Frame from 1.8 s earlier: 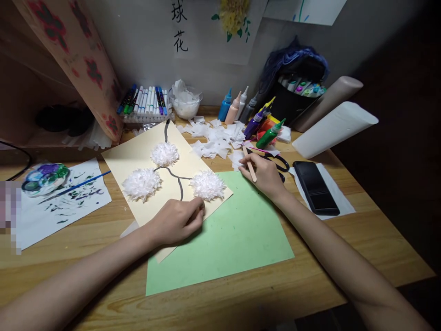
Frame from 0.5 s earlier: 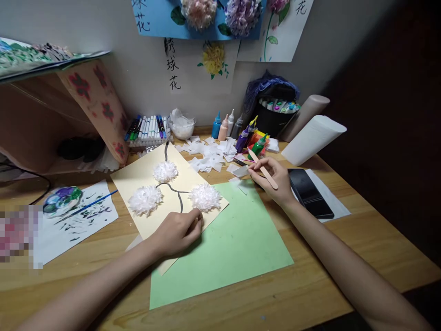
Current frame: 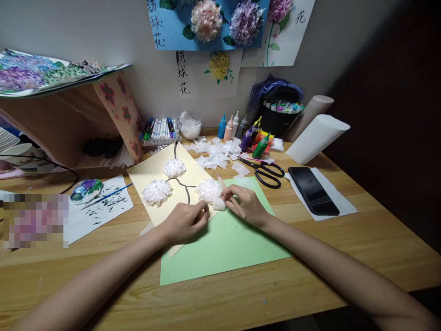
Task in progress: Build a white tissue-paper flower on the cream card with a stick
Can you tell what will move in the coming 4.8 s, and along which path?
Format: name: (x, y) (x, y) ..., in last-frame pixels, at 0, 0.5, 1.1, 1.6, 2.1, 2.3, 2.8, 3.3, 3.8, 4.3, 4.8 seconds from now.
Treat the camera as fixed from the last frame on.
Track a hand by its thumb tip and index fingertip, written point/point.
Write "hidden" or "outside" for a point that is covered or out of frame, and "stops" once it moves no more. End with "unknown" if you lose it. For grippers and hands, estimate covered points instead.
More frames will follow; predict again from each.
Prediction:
wooden craft stick: (234, 203) (243, 217) (239, 196) (252, 189) (270, 165) (257, 194) (242, 198) (242, 216) (238, 205) (242, 210) (239, 201)
small white tissue square: (218, 202) (218, 203) (220, 199) (230, 191) (229, 194) (228, 195) (219, 201) stops
left hand: (205, 215)/(206, 216) (206, 215)/(206, 216) (206, 214)/(214, 207) (207, 214)/(215, 207) (207, 214)/(213, 208) (207, 214)/(211, 210) stops
right hand: (226, 200)/(225, 200) (240, 215)/(237, 225) (225, 201)/(231, 197) (240, 186)/(241, 185) (260, 167)/(262, 167) (241, 197)/(245, 196) (230, 198)/(234, 201) (231, 212)/(237, 221) (230, 197)/(234, 213) (235, 203)/(237, 218) (230, 189)/(236, 209)

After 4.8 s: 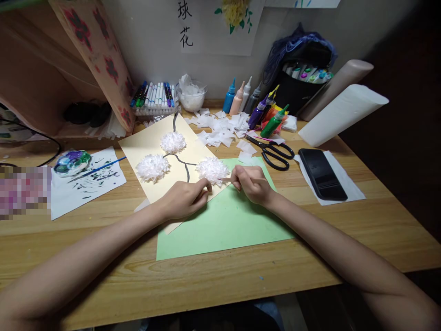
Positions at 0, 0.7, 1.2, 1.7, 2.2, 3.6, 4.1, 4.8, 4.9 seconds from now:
wooden craft stick: (245, 180) (246, 191) (246, 176) (254, 159) (261, 154) (245, 168) (237, 178) (246, 180) (245, 180)
small white tissue square: hidden hidden (245, 158) (244, 154) (241, 149) (223, 172) (215, 180) (212, 172) (212, 173)
left hand: (206, 195)/(209, 192) (206, 194)/(209, 192) (206, 195)/(209, 192) (206, 194)/(208, 192) (203, 197)/(207, 198) (204, 185)/(206, 176) (208, 184)/(207, 186) (200, 179)/(201, 182) (200, 179)/(201, 182)
right hand: (236, 166)/(239, 189) (236, 183)/(238, 199) (239, 162)/(239, 188) (245, 161)/(247, 159) (249, 156)/(252, 154) (232, 171)/(237, 170) (222, 181)/(226, 178) (249, 172)/(238, 194) (247, 170)/(237, 192)

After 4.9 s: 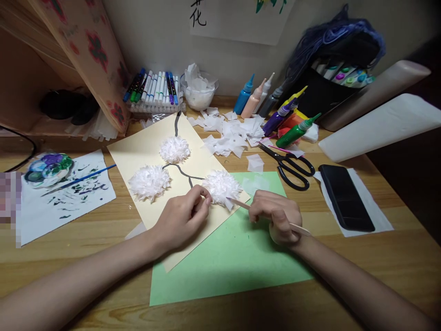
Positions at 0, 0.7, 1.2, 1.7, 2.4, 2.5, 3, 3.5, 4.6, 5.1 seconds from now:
wooden craft stick: (268, 216) (247, 193) (261, 197) (248, 189) (270, 202) (269, 204) (260, 207) (270, 205) (266, 232) (283, 217)
small white tissue square: (225, 200) (220, 196) (224, 196) (221, 195) (231, 195) (231, 198) (229, 197) (230, 199) (234, 209) (235, 211)
left hand: (206, 201)/(207, 204) (207, 201)/(207, 204) (206, 202)/(206, 205) (207, 202)/(207, 204) (207, 201)/(207, 205) (207, 202)/(207, 205) (212, 213)/(221, 203) (213, 214)/(223, 200) (221, 225)/(222, 193) (233, 210)/(235, 198)
right hand: (274, 208)/(254, 226) (235, 177)/(243, 207) (257, 181)/(254, 210) (237, 174)/(247, 202) (269, 186)/(262, 216) (266, 189)/(260, 218) (250, 193)/(250, 217) (267, 188)/(254, 217) (286, 240)/(273, 253) (290, 203)/(272, 233)

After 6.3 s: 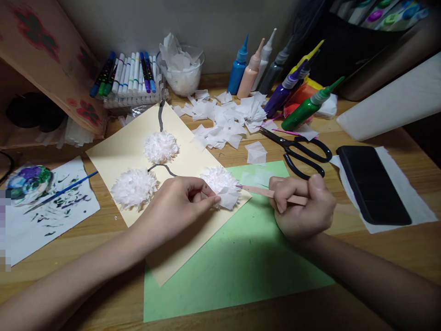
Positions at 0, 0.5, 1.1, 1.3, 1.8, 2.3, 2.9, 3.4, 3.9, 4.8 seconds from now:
wooden craft stick: (283, 196) (274, 229) (259, 203) (261, 212) (274, 222) (256, 210) (271, 227) (257, 198) (259, 152) (258, 158)
small white tissue square: (228, 197) (224, 198) (220, 196) (220, 197) (220, 199) (217, 198) (220, 198) (218, 196) hidden hidden
left hand: (219, 197)/(212, 206) (214, 197)/(206, 204) (193, 176)/(193, 193) (193, 176)/(193, 193) (193, 178)/(192, 194) (197, 180)/(200, 195) (216, 204)/(221, 204) (197, 181)/(199, 194) (195, 183)/(201, 172) (223, 218)/(234, 191)
right hand: (314, 173)/(287, 214) (280, 224)/(262, 237) (246, 178)/(250, 215) (248, 189)/(251, 223) (272, 210)/(260, 235) (241, 188)/(249, 221) (267, 222)/(260, 236) (241, 177)/(248, 214) (269, 128)/(250, 155) (271, 127)/(266, 161)

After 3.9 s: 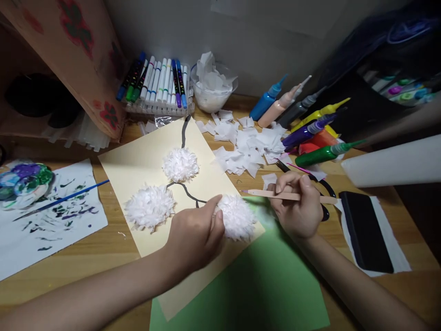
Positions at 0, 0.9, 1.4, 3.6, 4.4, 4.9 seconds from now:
wooden craft stick: (289, 196) (282, 197) (283, 186) (299, 183) (338, 234) (291, 211)
cream card with white tissue flowers: (179, 205) (179, 205) (181, 213) (92, 306) (186, 239) (184, 244)
small white tissue square: hidden hidden hidden (279, 221) (301, 241) (262, 232)
left hand: (218, 212)/(220, 197) (240, 252)/(252, 224) (162, 165)/(166, 151) unknown
right hand: (304, 177)/(279, 195) (301, 171)/(291, 203) (308, 165)/(291, 192) (329, 162)/(302, 185) (312, 240)/(323, 245) (275, 232)/(282, 242)

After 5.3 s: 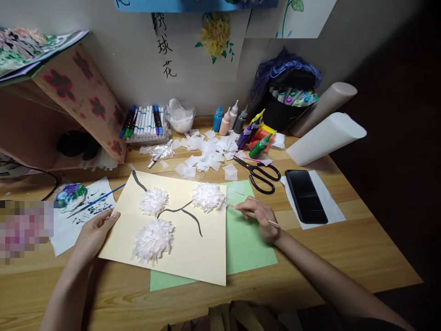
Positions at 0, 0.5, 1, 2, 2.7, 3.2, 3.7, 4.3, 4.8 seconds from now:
wooden craft stick: (252, 215) (253, 217) (245, 216) (250, 213) (248, 213) (245, 218) (240, 217) (262, 199) (255, 193)
left hand: (129, 215)/(126, 214) (121, 213)/(114, 209) (178, 202)/(193, 195) (174, 206)/(193, 194) stops
right hand: (256, 209)/(236, 210) (257, 212)/(246, 221) (241, 213)/(237, 217) (248, 207)/(239, 215) (249, 209)/(239, 216) (245, 214)/(236, 221) (235, 214)/(230, 219) (261, 199)/(251, 200) (249, 193)/(250, 195)

